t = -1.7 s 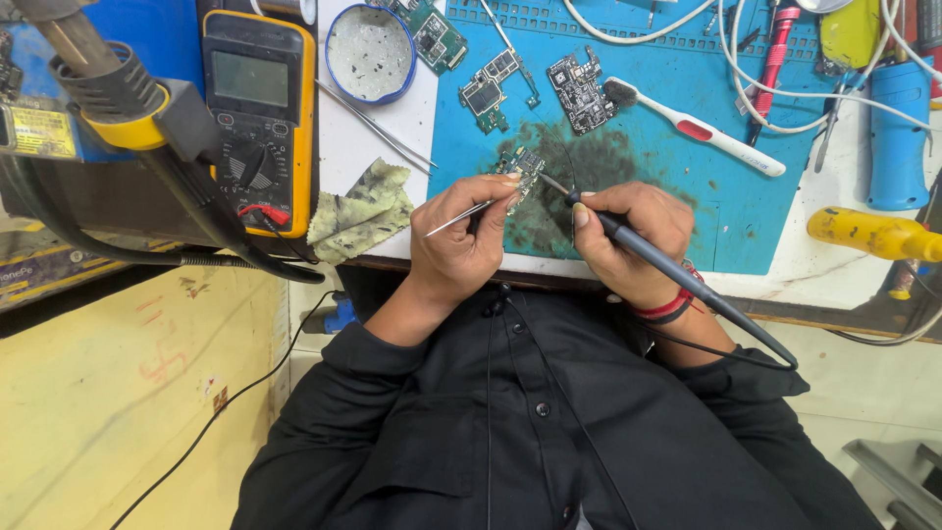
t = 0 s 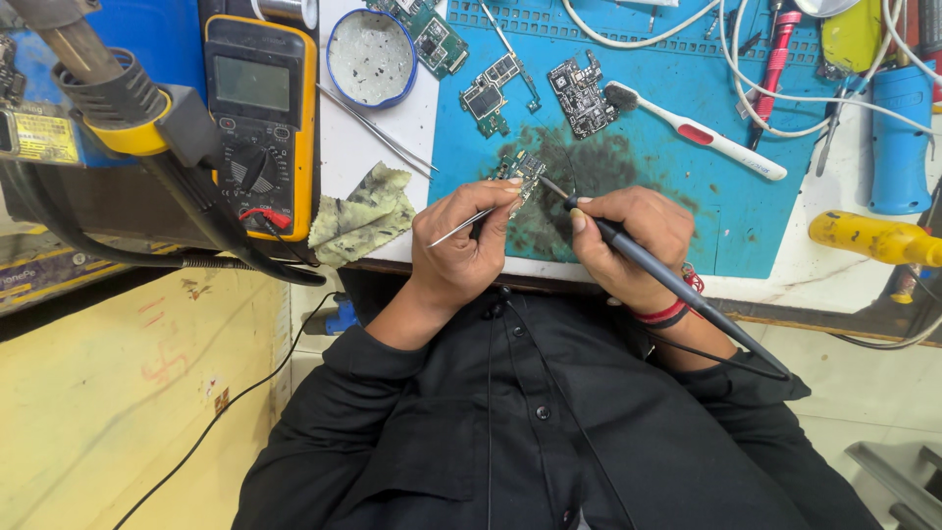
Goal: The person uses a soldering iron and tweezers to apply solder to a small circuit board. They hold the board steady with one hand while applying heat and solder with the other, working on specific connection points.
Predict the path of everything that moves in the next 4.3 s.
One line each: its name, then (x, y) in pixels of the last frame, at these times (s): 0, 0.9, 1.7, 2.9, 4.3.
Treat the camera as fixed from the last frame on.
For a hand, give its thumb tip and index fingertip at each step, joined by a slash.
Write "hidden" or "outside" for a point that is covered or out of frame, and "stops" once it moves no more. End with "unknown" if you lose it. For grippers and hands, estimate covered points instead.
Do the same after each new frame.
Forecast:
grey soldering iron: (655, 266) (653, 270) (652, 271) (569, 232) (626, 277)
right hand: (576, 214)/(588, 209) (562, 225)/(588, 207) (562, 222)/(585, 207) (549, 204)/(541, 168) (570, 226)/(582, 221)

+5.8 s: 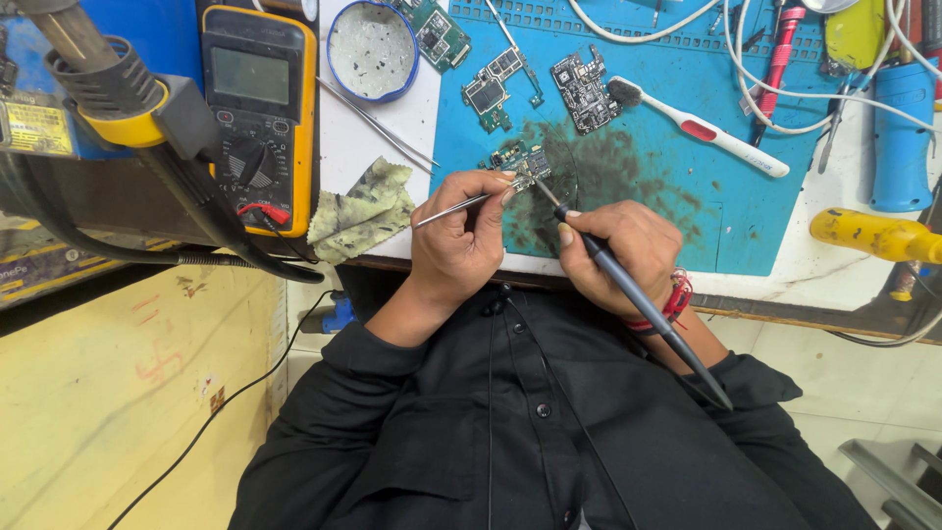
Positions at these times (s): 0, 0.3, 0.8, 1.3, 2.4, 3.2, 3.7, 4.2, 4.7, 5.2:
grey soldering iron: (620, 277) (621, 275) (619, 278) (620, 279) (620, 278) (622, 276) (621, 274) (623, 274) (634, 261) (636, 277)
right hand: (567, 223)/(579, 217) (567, 223)/(579, 217) (569, 225)/(580, 220) (571, 225)/(583, 222) (571, 223)/(583, 222) (573, 221)/(584, 218) (574, 219)/(586, 218) (577, 221)/(585, 221) (575, 221)/(596, 206) (570, 220)/(585, 216)

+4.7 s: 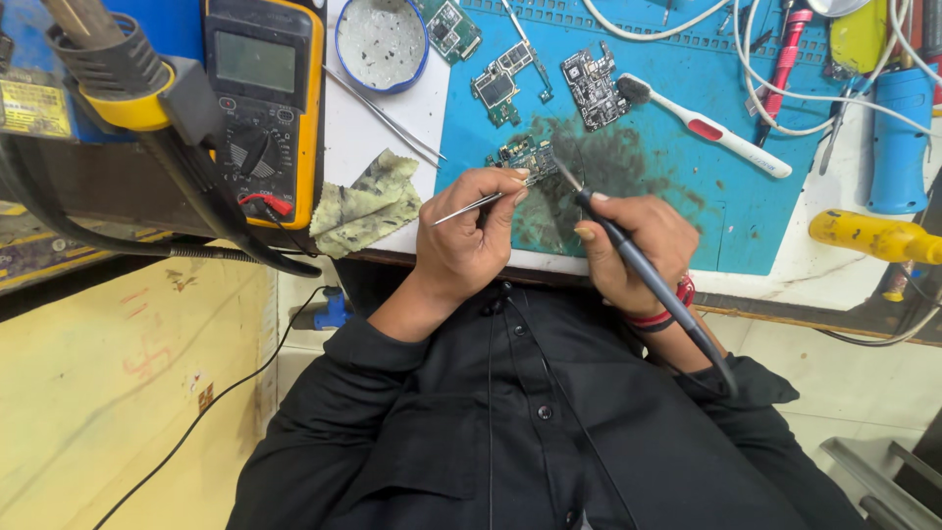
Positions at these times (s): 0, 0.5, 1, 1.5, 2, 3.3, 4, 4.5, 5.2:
grey soldering iron: (636, 259) (637, 275) stops

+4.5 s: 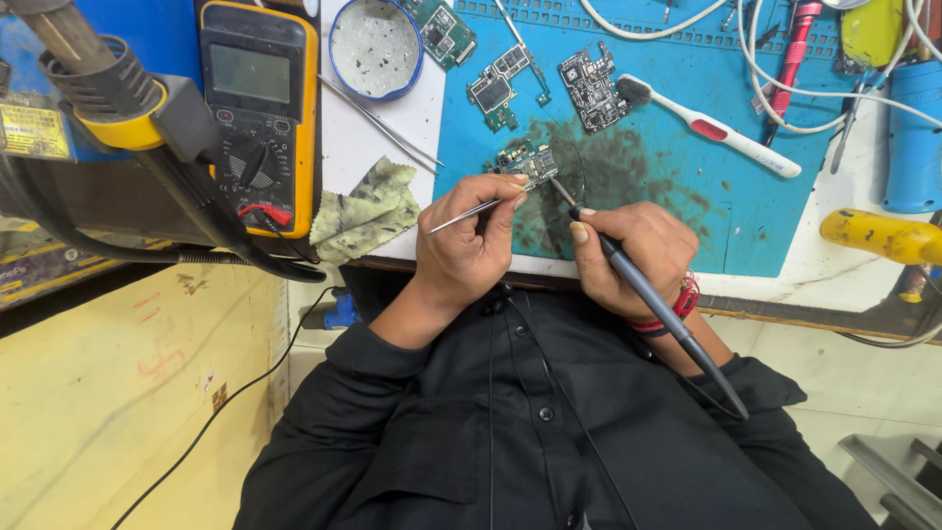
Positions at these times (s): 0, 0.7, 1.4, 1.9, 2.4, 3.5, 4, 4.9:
grey soldering iron: (639, 280) (638, 279) (634, 279) (637, 276) (649, 267) (752, 220) (678, 253) (642, 271)
metal tweezers: (477, 211) (476, 210) (477, 210) (476, 209) (474, 201) (471, 181) (469, 193) (475, 206)
left hand: (519, 193)/(508, 189) (519, 193)/(508, 189) (519, 194)/(508, 187) (518, 192)/(508, 188) (518, 187)/(507, 182) (516, 170)/(507, 165) (515, 182)/(504, 175) (519, 190)/(506, 184)
right hand: (578, 218)/(591, 217) (577, 218)/(591, 214) (573, 217)/(590, 213) (575, 216)/(590, 212) (592, 203)/(605, 201) (671, 176)/(677, 190) (608, 196)/(616, 190) (582, 204)/(595, 207)

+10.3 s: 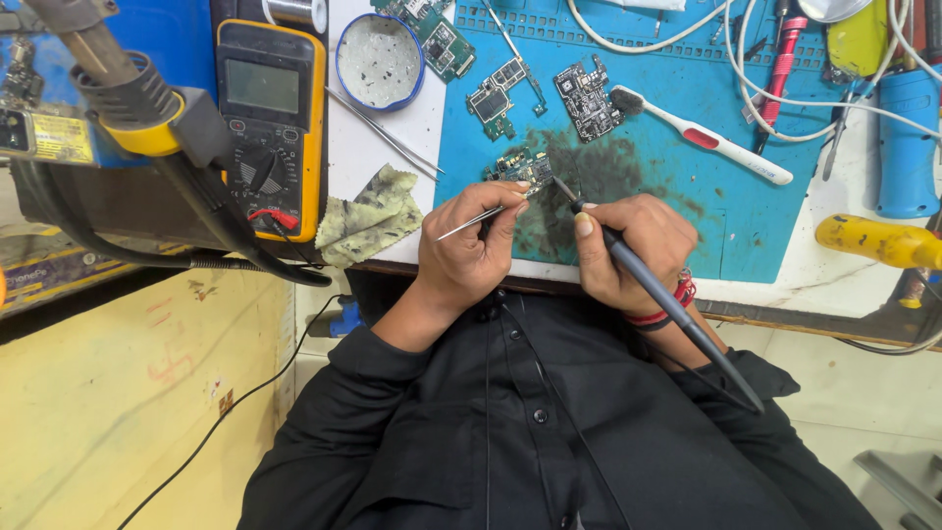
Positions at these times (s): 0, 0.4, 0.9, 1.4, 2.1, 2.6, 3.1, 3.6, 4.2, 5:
grey soldering iron: (645, 274) (617, 247) (549, 205) (653, 240) (645, 267) (638, 280) stops
metal tweezers: (481, 216) (463, 203) (410, 191) (453, 192) (451, 204) (457, 212) stops
small green circuit board: (524, 169) (525, 163) (511, 154) (511, 171) stops
left hand: (522, 201)/(511, 195) (510, 193)/(498, 186) (451, 179)/(435, 168) (493, 185)/(484, 176) (493, 190)/(482, 183) (501, 199)/(490, 192) stops
right hand: (582, 211)/(594, 215) (576, 189)/(582, 166) (515, 186)/(536, 145) (592, 201)/(600, 189) (582, 219)/(591, 219) (573, 231)/(583, 229) stops

